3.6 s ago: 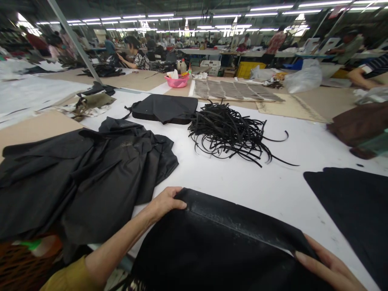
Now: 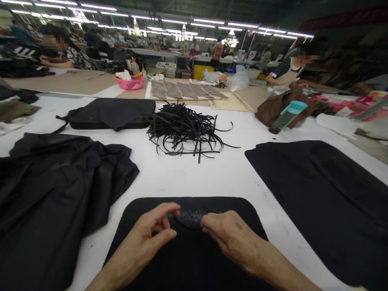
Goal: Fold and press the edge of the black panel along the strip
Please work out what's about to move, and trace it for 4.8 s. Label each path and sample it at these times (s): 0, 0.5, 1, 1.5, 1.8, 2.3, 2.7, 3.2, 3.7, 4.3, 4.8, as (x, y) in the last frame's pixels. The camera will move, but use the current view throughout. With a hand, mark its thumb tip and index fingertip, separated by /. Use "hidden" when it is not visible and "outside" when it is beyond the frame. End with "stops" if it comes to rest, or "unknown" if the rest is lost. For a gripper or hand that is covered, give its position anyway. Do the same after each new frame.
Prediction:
thin black strip: (193, 227) (192, 241) (190, 230) (190, 223) (191, 222) stops
left hand: (175, 230)/(178, 211) (153, 239)/(151, 254) (152, 230)/(146, 240) (156, 224)/(147, 234) (155, 219)/(148, 232) (152, 219)/(148, 231) (150, 220)/(147, 229) (149, 220)/(148, 230) (148, 221)/(144, 227) (166, 232)/(173, 221) (186, 241)/(201, 225)
right hand: (209, 228)/(211, 240) (232, 236)/(242, 251) (237, 225)/(238, 233) (238, 219)/(240, 230) (236, 219)/(238, 228) (233, 219)/(240, 232) (234, 221)/(241, 234) (233, 221)/(241, 234) (234, 220)/(240, 232) (237, 219)/(240, 229) (236, 219)/(241, 227)

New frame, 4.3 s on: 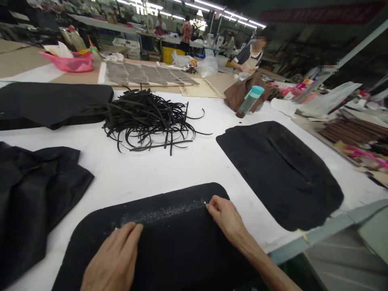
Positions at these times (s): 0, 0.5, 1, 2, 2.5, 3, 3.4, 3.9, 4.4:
thin black strip: hidden hidden hidden (181, 148) (183, 145) (144, 212) (169, 207) (175, 206) (173, 206)
left hand: (132, 243)/(142, 227) (160, 243)/(176, 220) (169, 235)/(185, 214) unknown
right hand: (210, 205)/(213, 214) (210, 204)/(214, 211) (205, 219)/(193, 212) unknown

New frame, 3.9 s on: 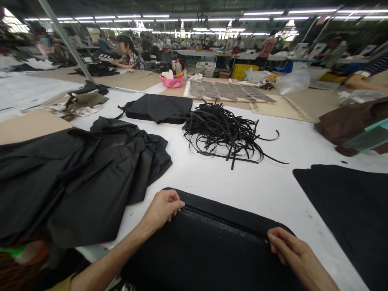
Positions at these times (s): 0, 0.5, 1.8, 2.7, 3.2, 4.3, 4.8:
left hand: (183, 202)/(179, 207) (177, 202)/(178, 207) (175, 216)/(189, 208) (177, 219)/(198, 215) (189, 223)/(201, 215) (185, 223)/(202, 218) (163, 208)/(175, 202)
right hand: (267, 234)/(271, 248) (264, 233)/(271, 249) (266, 231)/(271, 244) (271, 236)/(271, 243) (271, 235)/(275, 241) (281, 263)/(260, 234) (292, 260)/(273, 239)

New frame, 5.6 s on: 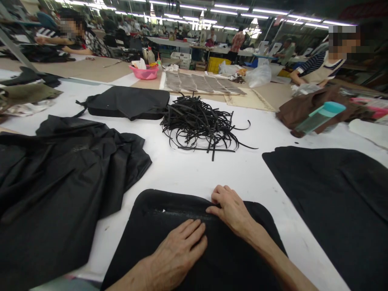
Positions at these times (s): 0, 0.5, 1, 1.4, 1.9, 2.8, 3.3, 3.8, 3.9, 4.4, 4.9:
black fabric panel with slit: (206, 252) (209, 260) (218, 267) (210, 260) (197, 255) (192, 254) (191, 257) (196, 257) (198, 257) (207, 253) (206, 254)
left hand: (194, 256)/(209, 241) (193, 242)/(206, 236) (219, 228)/(224, 232) (217, 226)/(223, 229) (165, 216)/(173, 220) (175, 217)/(180, 222) (176, 228)/(188, 221) (162, 229)/(178, 223) (162, 229)/(178, 224) (160, 228)/(177, 226) (158, 227)/(176, 225)
right hand: (209, 208)/(215, 209) (229, 197)/(232, 204) (222, 199)/(225, 196) (239, 220)/(230, 215) (238, 226)/(233, 234) (198, 221)/(193, 222) (197, 228)/(189, 220) (225, 233)/(214, 225) (231, 234)/(220, 226) (257, 238)/(246, 231) (259, 240)/(245, 225)

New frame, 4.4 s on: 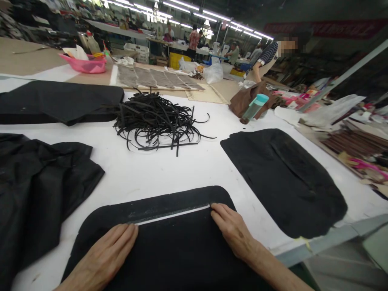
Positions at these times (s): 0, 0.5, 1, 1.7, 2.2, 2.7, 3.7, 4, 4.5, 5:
black fabric panel with slit: (176, 249) (175, 250) (160, 260) (172, 248) (173, 249) (156, 263) (159, 262) (163, 257) (163, 255) (162, 253)
left hand: (116, 247)/(139, 236) (114, 246)/(139, 234) (125, 245)/(140, 232) (104, 253)/(120, 234) (96, 254)/(118, 232) (95, 253)/(126, 230) (108, 232)/(120, 229) (115, 226)/(129, 223) (123, 224)/(127, 227) (121, 223)/(128, 222)
right hand: (218, 217)/(209, 213) (219, 217)/(209, 208) (176, 228)/(164, 227) (145, 239)/(127, 230) (139, 244)/(120, 229) (162, 241)/(149, 227) (174, 221)/(165, 220) (140, 223)/(136, 224) (140, 217)/(140, 222) (156, 214)/(152, 215)

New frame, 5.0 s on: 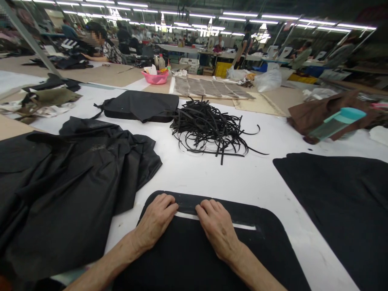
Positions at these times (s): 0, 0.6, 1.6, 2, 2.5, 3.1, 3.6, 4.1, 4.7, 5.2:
black fabric panel with slit: (206, 255) (207, 255) (209, 254) (210, 254) (211, 253) (210, 255) (210, 255) (212, 257) (209, 257) (216, 257)
left hand: (174, 210)/(178, 211) (176, 207)/(177, 212) (177, 210)/(182, 213) (179, 206)/(181, 211) (177, 201)/(179, 208) (183, 215)/(187, 218) (185, 226)/(196, 210) (190, 224)/(207, 210) (171, 213)/(184, 202) (200, 228)/(212, 217)
right hand: (201, 214)/(197, 213) (221, 214)/(220, 220) (223, 214)/(223, 221) (225, 214)/(223, 221) (224, 211)/(223, 218) (226, 212)/(224, 218) (227, 213)/(224, 217) (227, 212)/(224, 217) (227, 214)/(223, 217) (226, 218)/(221, 214)

